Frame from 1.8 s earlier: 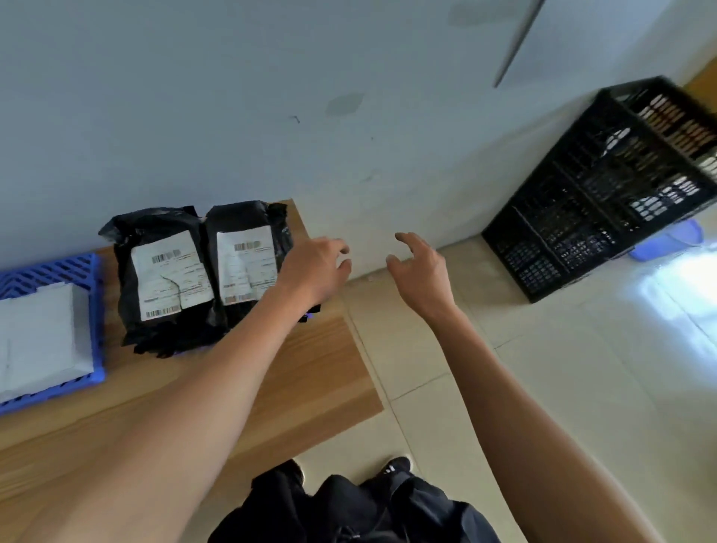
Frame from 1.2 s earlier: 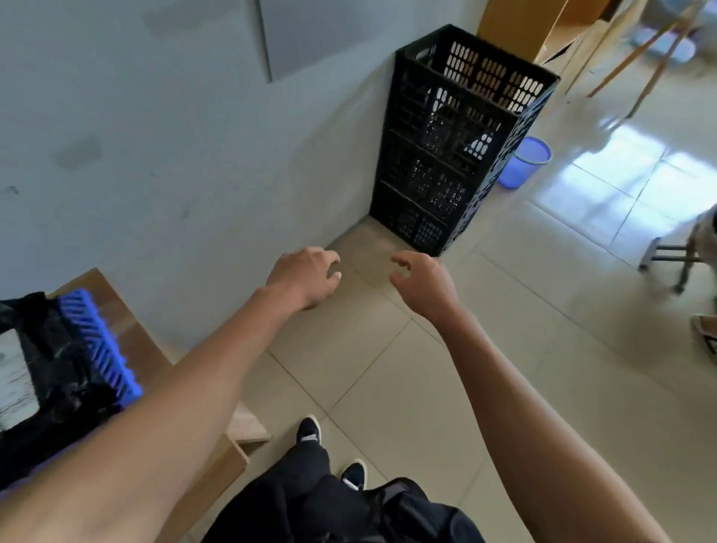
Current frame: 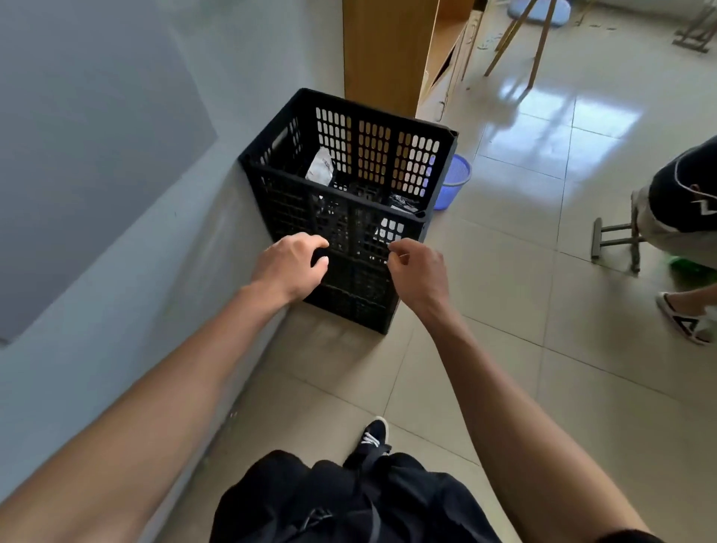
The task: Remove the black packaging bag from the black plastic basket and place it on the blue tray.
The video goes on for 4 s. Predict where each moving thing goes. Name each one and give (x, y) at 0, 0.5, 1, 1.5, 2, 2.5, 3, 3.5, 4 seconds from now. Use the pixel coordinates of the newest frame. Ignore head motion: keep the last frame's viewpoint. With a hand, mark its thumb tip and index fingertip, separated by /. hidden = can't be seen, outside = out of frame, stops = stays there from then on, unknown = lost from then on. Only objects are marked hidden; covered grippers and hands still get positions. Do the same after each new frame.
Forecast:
black packaging bag with small white label: (403, 206) (403, 206) (403, 206) (403, 206) (403, 206) (395, 201) (373, 186) (362, 182) (367, 186)
left hand: (324, 256)/(324, 241) (320, 164)/(322, 156) (339, 151)/(338, 144) (336, 171)/(333, 164) (351, 193)/(352, 189) (342, 190)/(342, 187) (319, 189)/(317, 169) (314, 184)/(315, 164) (318, 180)/(315, 160)
right hand: (395, 256)/(386, 251) (370, 176)/(367, 172) (377, 165)/(375, 166) (377, 200)/(389, 199) (372, 221)/(402, 213) (374, 216)/(397, 204) (355, 203)/(375, 187) (344, 201)/(363, 187) (349, 204)/(367, 192)

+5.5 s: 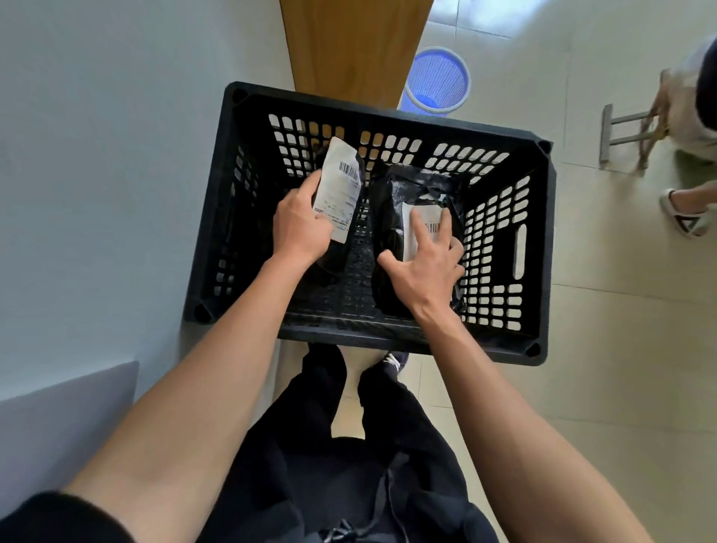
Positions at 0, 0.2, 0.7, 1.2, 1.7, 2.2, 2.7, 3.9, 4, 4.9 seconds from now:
black packaging bag with long white label: (333, 209) (342, 209) (495, 257) outside outside outside outside outside outside outside
black packaging bag with small white label: (418, 236) (430, 239) (594, 278) outside outside outside outside outside outside outside
left hand: (314, 216)/(322, 170) (319, 215)/(327, 165) (434, 245)/(462, 170) outside outside outside outside outside outside outside
right hand: (382, 252)/(414, 212) (395, 256)/(429, 214) (542, 315)/(611, 248) outside outside outside outside outside outside outside

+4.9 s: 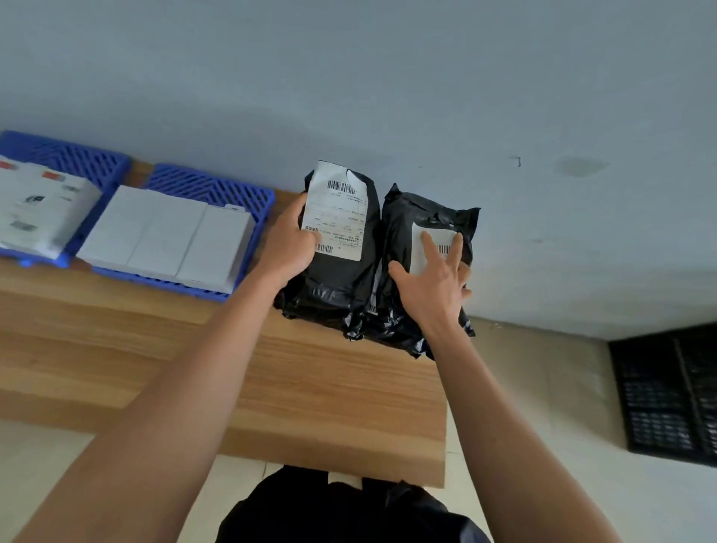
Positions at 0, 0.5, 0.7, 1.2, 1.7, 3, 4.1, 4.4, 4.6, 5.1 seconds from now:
left hand: (313, 236)/(320, 197) (316, 238)/(306, 197) (345, 252)/(352, 232) (349, 258)/(356, 243) (395, 262)/(395, 235) outside outside outside outside outside
right hand: (393, 265)/(423, 233) (383, 263)/(415, 243) (390, 265)/(411, 242) (385, 268)/(407, 245) (427, 277)/(442, 261) outside outside outside outside outside

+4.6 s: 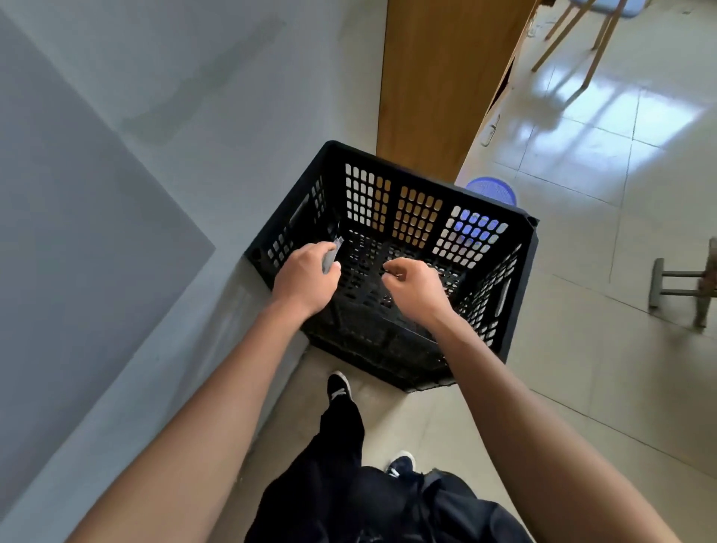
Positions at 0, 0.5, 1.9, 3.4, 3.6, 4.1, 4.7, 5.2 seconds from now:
black packaging bag with torn label: (328, 254) (328, 254) (321, 262) (360, 203) (361, 201) (297, 262) outside outside
left hand: (334, 262)/(332, 246) (322, 245)/(312, 233) (303, 264)/(309, 242) (355, 217)/(345, 191) (365, 214)/(352, 191) (304, 268)/(302, 256) outside outside
right hand: (387, 274)/(385, 263) (360, 253)/(355, 252) (333, 244)/(332, 251) (360, 210)/(381, 177) (371, 211)/(387, 171) (309, 301)/(316, 220) outside outside

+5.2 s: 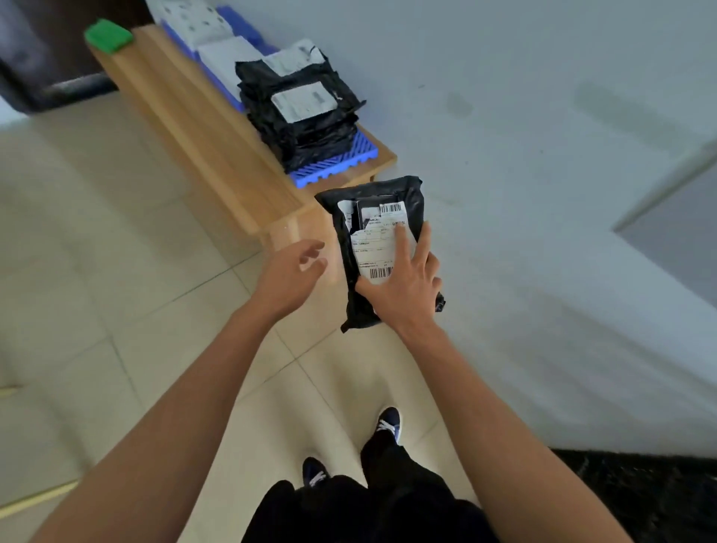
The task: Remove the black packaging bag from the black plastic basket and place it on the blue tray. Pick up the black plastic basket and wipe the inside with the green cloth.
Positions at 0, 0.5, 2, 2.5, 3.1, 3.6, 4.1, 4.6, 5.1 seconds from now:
black packaging bag with torn label: (379, 249) (310, 190) (311, 90) (335, 102) (329, 103) (326, 102) (323, 100) (323, 100) hidden
left hand: (323, 258)/(324, 246) (244, 207)/(241, 192) (238, 73)/(247, 68) (274, 66)/(284, 62) (272, 62)/(284, 61) (272, 55)/(284, 57) (295, 70)/(308, 75) (332, 220)/(353, 225) (375, 345)/(399, 353)
right hand: (356, 278)/(400, 227) (293, 207)/(321, 159) (272, 76)/(314, 59) (296, 80)/(339, 72) (288, 73)/(328, 71) (291, 66)/(324, 76) (312, 108)/(322, 116) (326, 273)/(348, 278) (357, 422)/(380, 431)

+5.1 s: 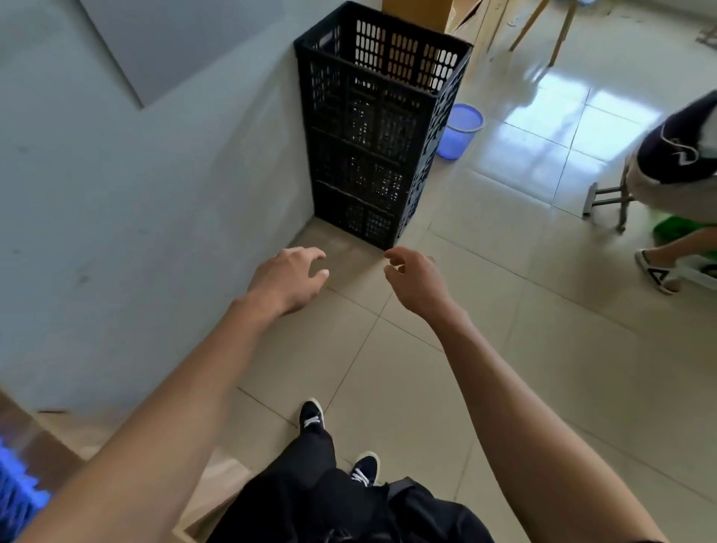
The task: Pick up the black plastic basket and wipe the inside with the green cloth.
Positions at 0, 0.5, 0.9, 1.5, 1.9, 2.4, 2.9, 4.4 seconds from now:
left hand: (326, 269)/(322, 254) (345, 155)/(344, 147) (369, 103)/(369, 96) (393, 64)/(391, 61) (387, 42)/(384, 42) (385, 36)/(378, 34) (376, 65)/(361, 59) (374, 83)/(363, 71)
right hand: (389, 268)/(386, 254) (395, 162)/(390, 156) (416, 111)/(419, 99) (421, 64)/(420, 56) (416, 37)/(412, 33) (407, 21)/(402, 20) (403, 22)/(393, 17) (420, 32)/(406, 13)

